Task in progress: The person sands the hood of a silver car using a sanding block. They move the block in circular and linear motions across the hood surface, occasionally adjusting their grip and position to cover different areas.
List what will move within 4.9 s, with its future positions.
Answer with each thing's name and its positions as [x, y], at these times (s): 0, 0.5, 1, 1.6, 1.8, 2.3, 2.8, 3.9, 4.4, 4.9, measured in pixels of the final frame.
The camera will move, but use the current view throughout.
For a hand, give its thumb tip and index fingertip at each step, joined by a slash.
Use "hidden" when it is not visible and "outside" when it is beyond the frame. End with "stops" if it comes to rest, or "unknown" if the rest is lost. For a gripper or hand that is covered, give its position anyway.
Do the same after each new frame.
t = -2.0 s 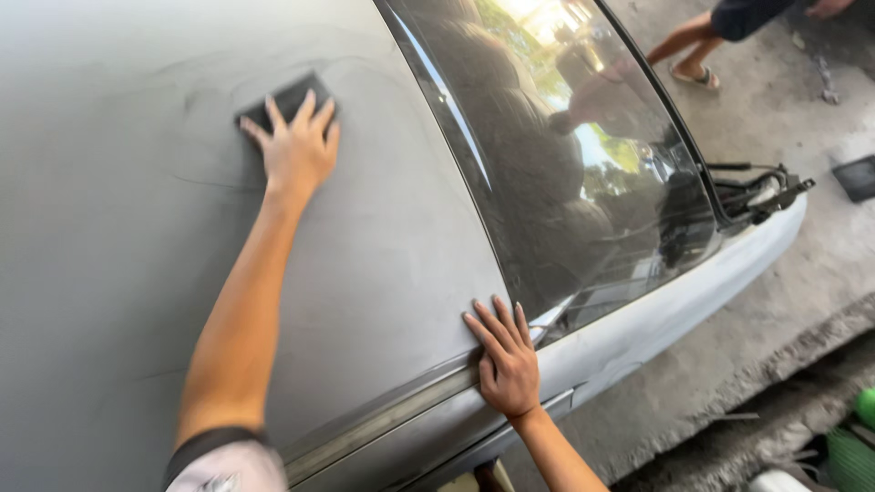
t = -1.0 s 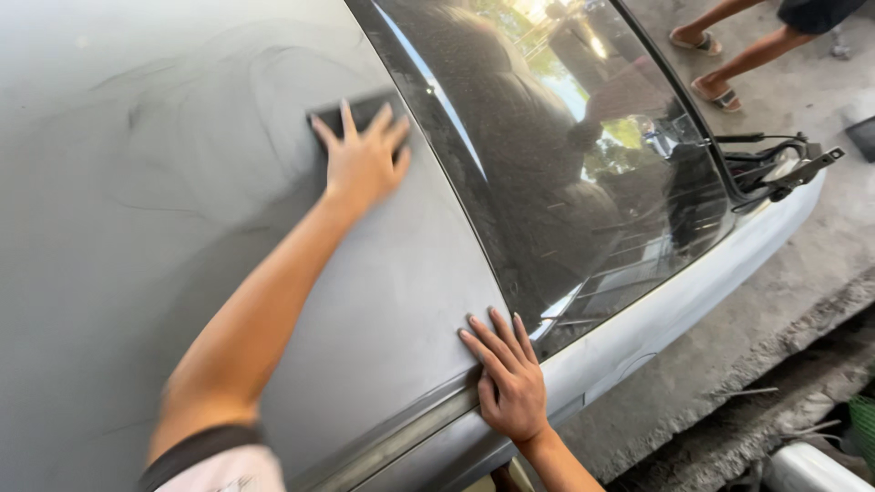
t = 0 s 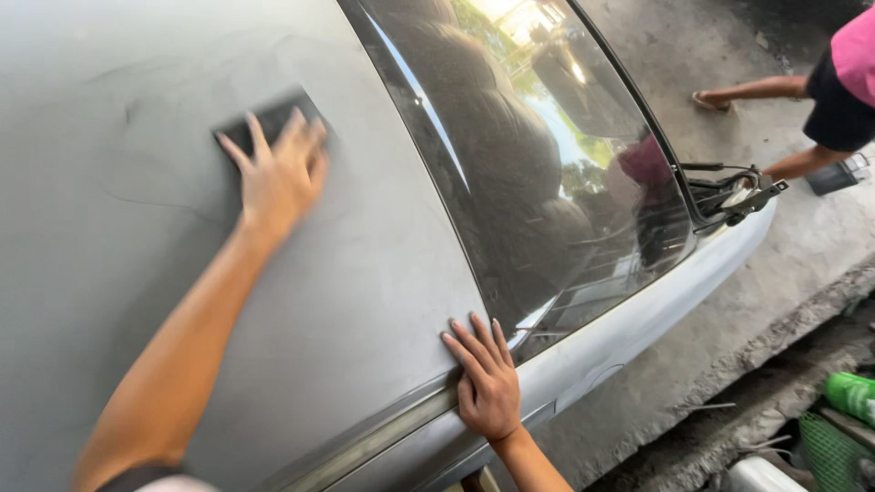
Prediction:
black rectangular sanding pad: [271, 133] [256, 109] [398, 236] [398, 284] [261, 238] [387, 264] [400, 347] [88, 342] [273, 212] [342, 310]
left hand: [330, 148]/[328, 112] [316, 101]/[300, 75] [437, 263]/[445, 226] [434, 316]/[442, 278] [322, 243]/[309, 210] [431, 290]/[429, 261] [437, 386]/[436, 347] [164, 344]/[145, 303] [327, 230]/[318, 195] [389, 349]/[386, 309]
right hand: [470, 373]/[448, 332] [468, 371]/[445, 334] [476, 351]/[484, 319] [503, 346]/[497, 313] [504, 342]/[498, 312] [497, 341]/[491, 311] [499, 337]/[487, 313] [422, 357]/[417, 327] [447, 355]/[435, 330] [426, 385]/[412, 347]

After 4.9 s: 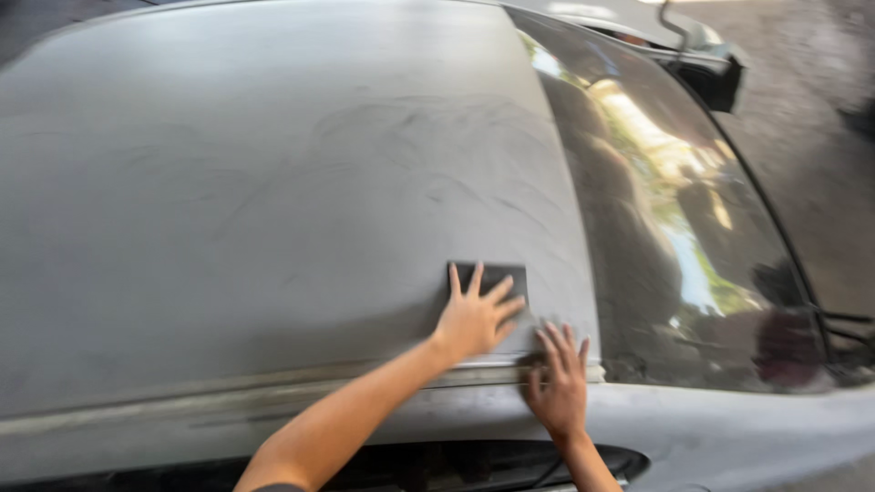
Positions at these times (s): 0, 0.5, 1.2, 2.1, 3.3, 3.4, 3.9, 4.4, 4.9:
black rectangular sanding pad: [488, 287] [427, 278] [448, 276] [526, 207] [505, 224] [514, 191] [462, 278] [345, 256] [354, 265]
left hand: [514, 329]/[520, 301] [451, 323]/[463, 289] [467, 318]/[480, 287] [546, 240]/[561, 213] [525, 256]/[535, 237] [529, 223]/[543, 207] [478, 326]/[490, 299] [375, 286]/[379, 258] [385, 289]/[388, 257]
right hand: [537, 366]/[539, 329] [547, 376]/[538, 336] [551, 378]/[540, 340] [555, 385]/[544, 343] [551, 392]/[541, 351] [556, 391]/[544, 352] [543, 375]/[533, 345] [532, 357]/[520, 331] [530, 350]/[519, 328]

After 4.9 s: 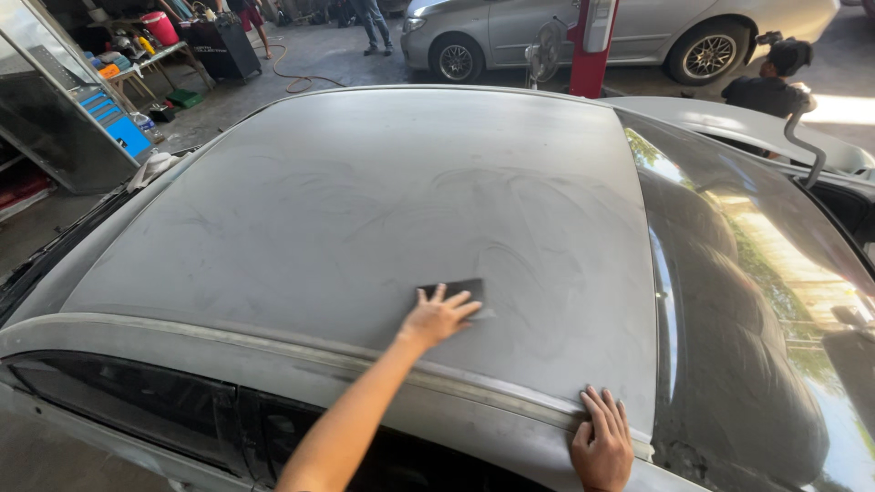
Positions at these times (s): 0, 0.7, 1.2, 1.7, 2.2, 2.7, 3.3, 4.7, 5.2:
black rectangular sanding pad: [451, 299] [426, 289] [478, 294] [490, 343] [455, 352] [433, 273] [462, 231] [475, 217] [534, 213]
left hand: [471, 327]/[480, 301] [444, 314]/[451, 288] [499, 325]/[506, 300] [498, 379]/[513, 355] [463, 395]/[479, 364] [452, 297]/[456, 274] [488, 245]/[486, 231] [505, 235]/[508, 216] [555, 233]/[559, 224]
right hand: [593, 419]/[585, 394] [600, 426]/[591, 398] [569, 397]/[571, 371] [580, 402]/[575, 380] [577, 404]/[571, 380] [581, 409]/[575, 385] [590, 422]/[580, 396] [593, 430]/[583, 401] [595, 433]/[585, 401]

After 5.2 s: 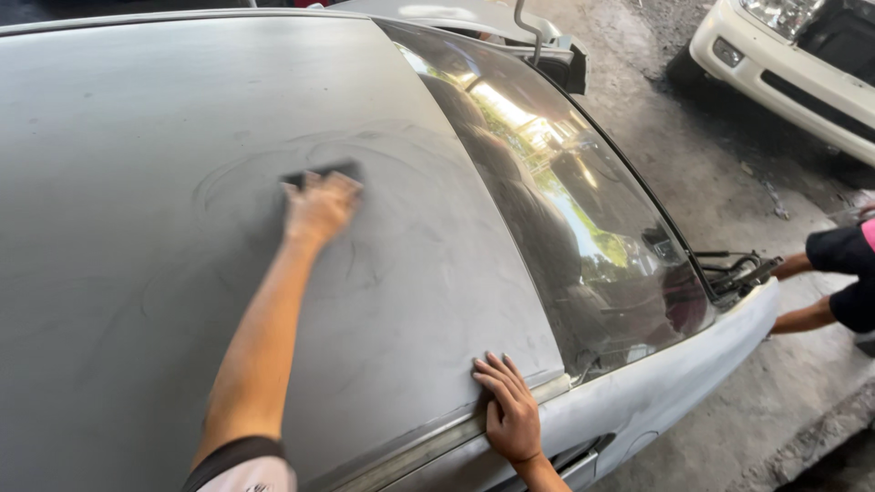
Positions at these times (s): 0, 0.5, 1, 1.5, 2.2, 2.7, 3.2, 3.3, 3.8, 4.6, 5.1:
black rectangular sanding pad: [323, 183] [386, 256] [303, 228] [242, 261] [395, 390] [295, 393] [293, 414] [240, 409] [285, 360] [171, 339] [240, 290]
left hand: [359, 199]/[357, 184] [410, 287]/[421, 260] [344, 238]/[332, 211] [283, 279]/[274, 252] [393, 400]/[397, 390] [189, 485]/[177, 482] [187, 484]/[189, 489] [188, 485]/[192, 491] outside/[193, 490] outside outside
right hand: [499, 397]/[478, 373] [500, 396]/[478, 374] [502, 390]/[484, 369] [494, 380]/[477, 361] [415, 400]/[393, 370] [297, 437]/[274, 406] [296, 463]/[271, 426] [249, 460]/[219, 425] [293, 399]/[265, 369] [189, 376]/[154, 350] [253, 335]/[243, 322]

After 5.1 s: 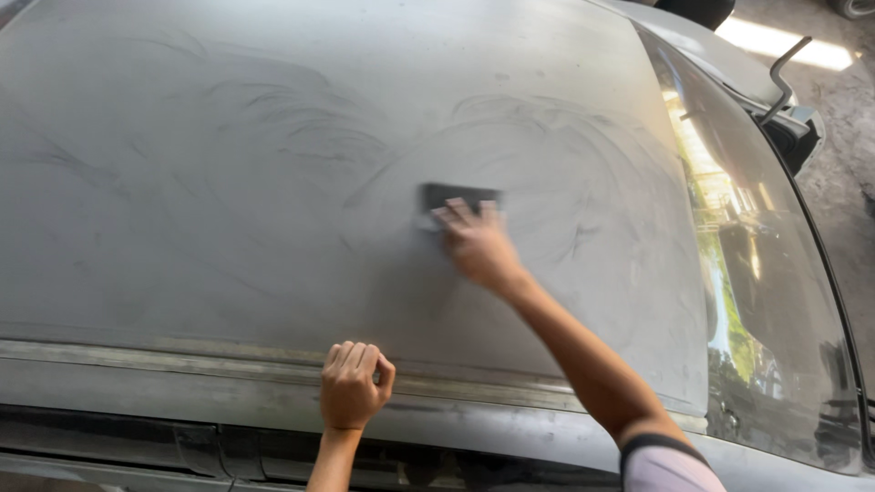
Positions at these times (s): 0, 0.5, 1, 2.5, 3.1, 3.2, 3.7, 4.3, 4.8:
black rectangular sanding pad: [461, 208] [568, 170] [552, 124] [571, 226] [566, 250] [475, 290] [545, 283] [531, 290] [513, 215]
left hand: [377, 350]/[373, 366] [374, 352]/[371, 370] [372, 350]/[371, 365] [374, 340]/[371, 358] [380, 336]/[378, 355] [382, 337]/[379, 355] [381, 334]/[378, 350] [375, 333]/[374, 332] [386, 343]/[387, 319]
right hand: [453, 248]/[449, 234] [547, 182]/[552, 155] [518, 130]/[521, 109] [557, 249]/[545, 217] [553, 277]/[537, 248] [479, 332]/[461, 295] [536, 311]/[525, 277] [516, 318]/[507, 284] [486, 241]/[484, 215]

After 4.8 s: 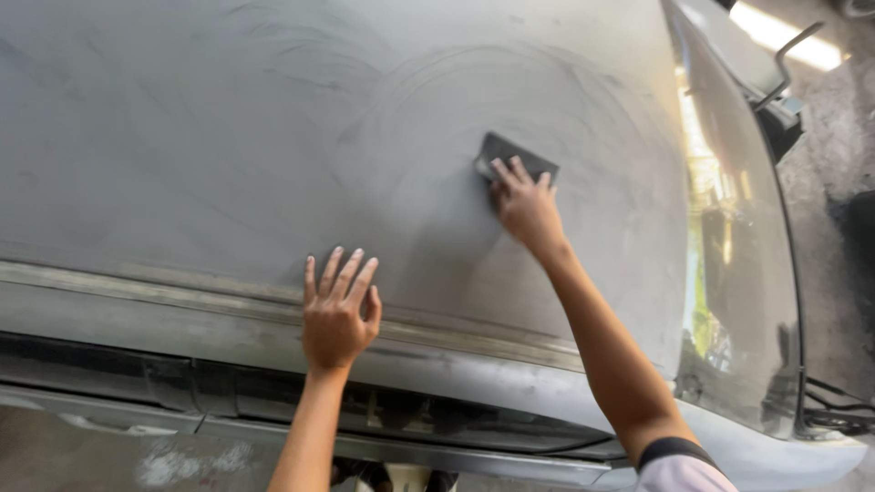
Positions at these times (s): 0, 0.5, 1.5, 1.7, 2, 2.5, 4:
black rectangular sanding pad: [515, 164] [507, 106] [367, 170] [418, 155] [488, 133] hidden [461, 142]
right hand: [484, 190]/[484, 161] [481, 97]/[485, 85] [362, 192]/[349, 162] unknown

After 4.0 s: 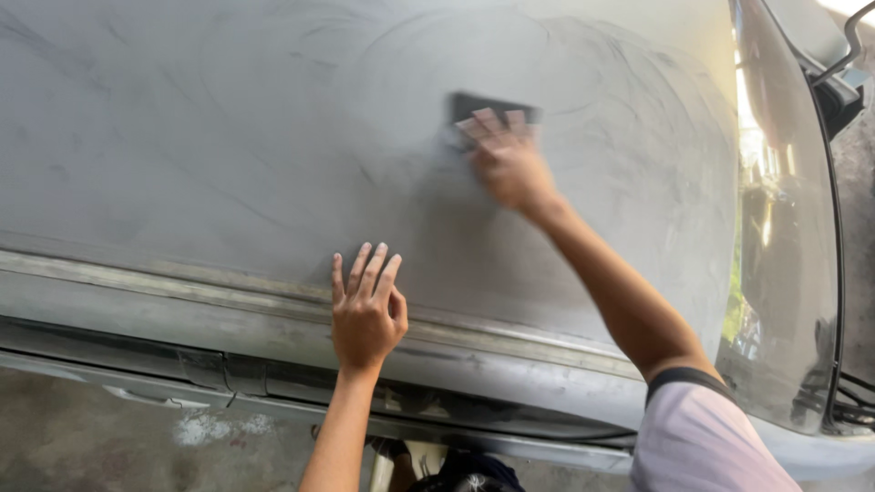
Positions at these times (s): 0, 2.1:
black rectangular sanding pad: [492, 122] [572, 66]
right hand: [470, 152]/[464, 121] [536, 58]/[534, 41]

